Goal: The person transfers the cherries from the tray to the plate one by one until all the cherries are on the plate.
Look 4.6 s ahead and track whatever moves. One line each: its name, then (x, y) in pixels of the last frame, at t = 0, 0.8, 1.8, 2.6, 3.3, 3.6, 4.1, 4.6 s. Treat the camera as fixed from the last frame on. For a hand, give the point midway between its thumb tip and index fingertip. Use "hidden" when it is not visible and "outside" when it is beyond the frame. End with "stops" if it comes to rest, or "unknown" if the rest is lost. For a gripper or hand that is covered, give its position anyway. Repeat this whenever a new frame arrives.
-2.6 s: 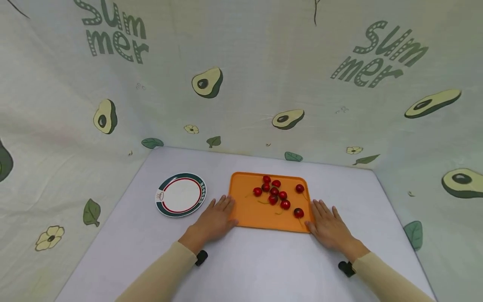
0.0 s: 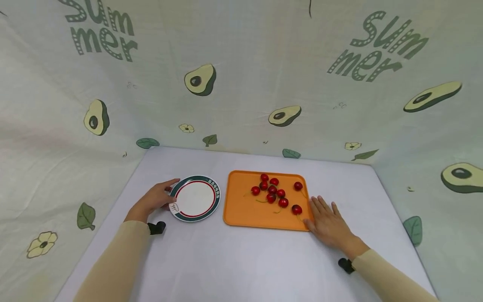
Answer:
red cherry: (297, 209) (297, 209) (297, 209) (296, 208) (297, 200) (283, 183) (221, 177) (201, 186)
right hand: (312, 213) (316, 207) (304, 213) (303, 215) (304, 205) (288, 188) (226, 179) (204, 188)

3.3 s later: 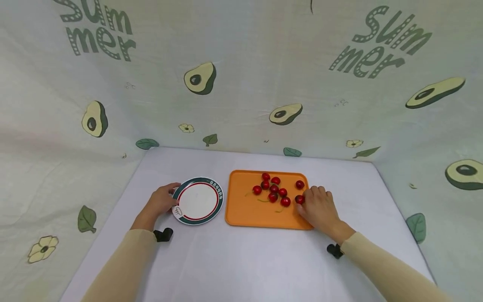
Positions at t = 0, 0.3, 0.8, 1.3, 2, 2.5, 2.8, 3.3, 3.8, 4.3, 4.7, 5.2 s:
red cherry: (300, 199) (285, 182) (223, 177) (203, 186) (195, 193) stops
right hand: (306, 204) (290, 187) (228, 179) (206, 188) (197, 194) (194, 193) (191, 194) (202, 187) (233, 181) (279, 178) (305, 183) (307, 188)

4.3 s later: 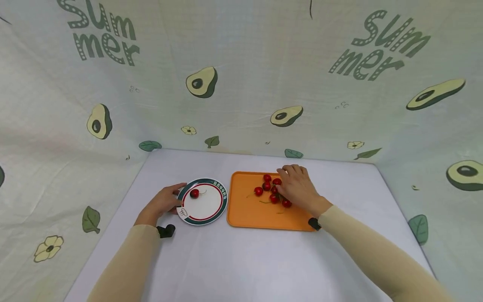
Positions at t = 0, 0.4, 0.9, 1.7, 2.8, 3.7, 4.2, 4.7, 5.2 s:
red cherry: (300, 186) (300, 186) (300, 186) (299, 187) (273, 179) (225, 181) (212, 185) (205, 189) (204, 188)
right hand: (280, 180) (306, 184) (308, 189) (304, 190) (276, 181) (227, 183) (213, 187) (207, 190) (206, 189)

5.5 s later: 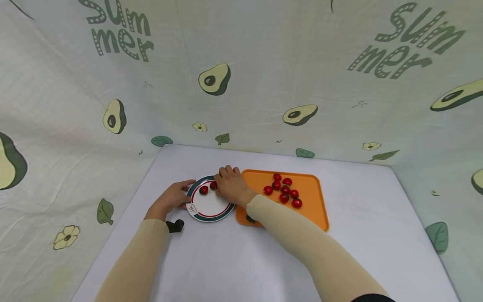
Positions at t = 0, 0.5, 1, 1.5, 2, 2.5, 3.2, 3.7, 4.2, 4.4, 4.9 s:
red cherry: (297, 203) (297, 203) (297, 203) (297, 203) (298, 203) (300, 205) (300, 206) (299, 204) (289, 197) (282, 195) (267, 193)
right hand: (218, 185) (238, 183) (283, 187) (305, 198) (302, 206) (305, 209) (304, 210) (303, 207) (292, 200) (286, 198) (269, 194)

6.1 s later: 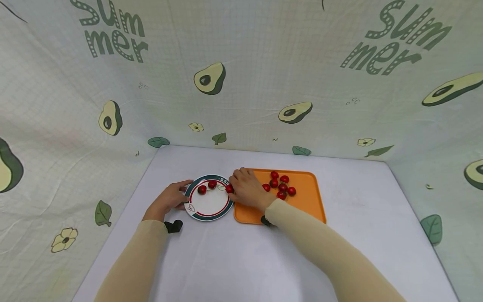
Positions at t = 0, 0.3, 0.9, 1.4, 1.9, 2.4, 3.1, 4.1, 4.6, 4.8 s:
right hand: (231, 190) (228, 190) (224, 190) (223, 190) (224, 190) (242, 188) (291, 185) (297, 192) stops

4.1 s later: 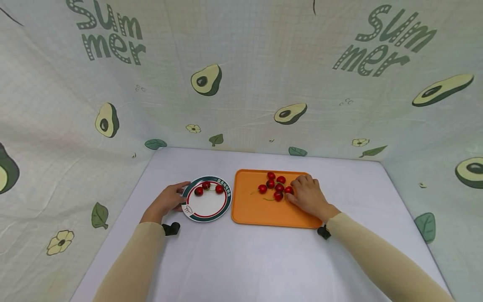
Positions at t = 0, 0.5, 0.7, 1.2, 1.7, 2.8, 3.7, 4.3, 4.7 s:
red cherry: (289, 190) (290, 188) (290, 187) (285, 182) (266, 182) (209, 196) (201, 197) stops
right hand: (293, 192) (295, 190) (296, 189) (289, 185) (270, 183) (209, 196) (204, 197) (240, 189) (268, 188)

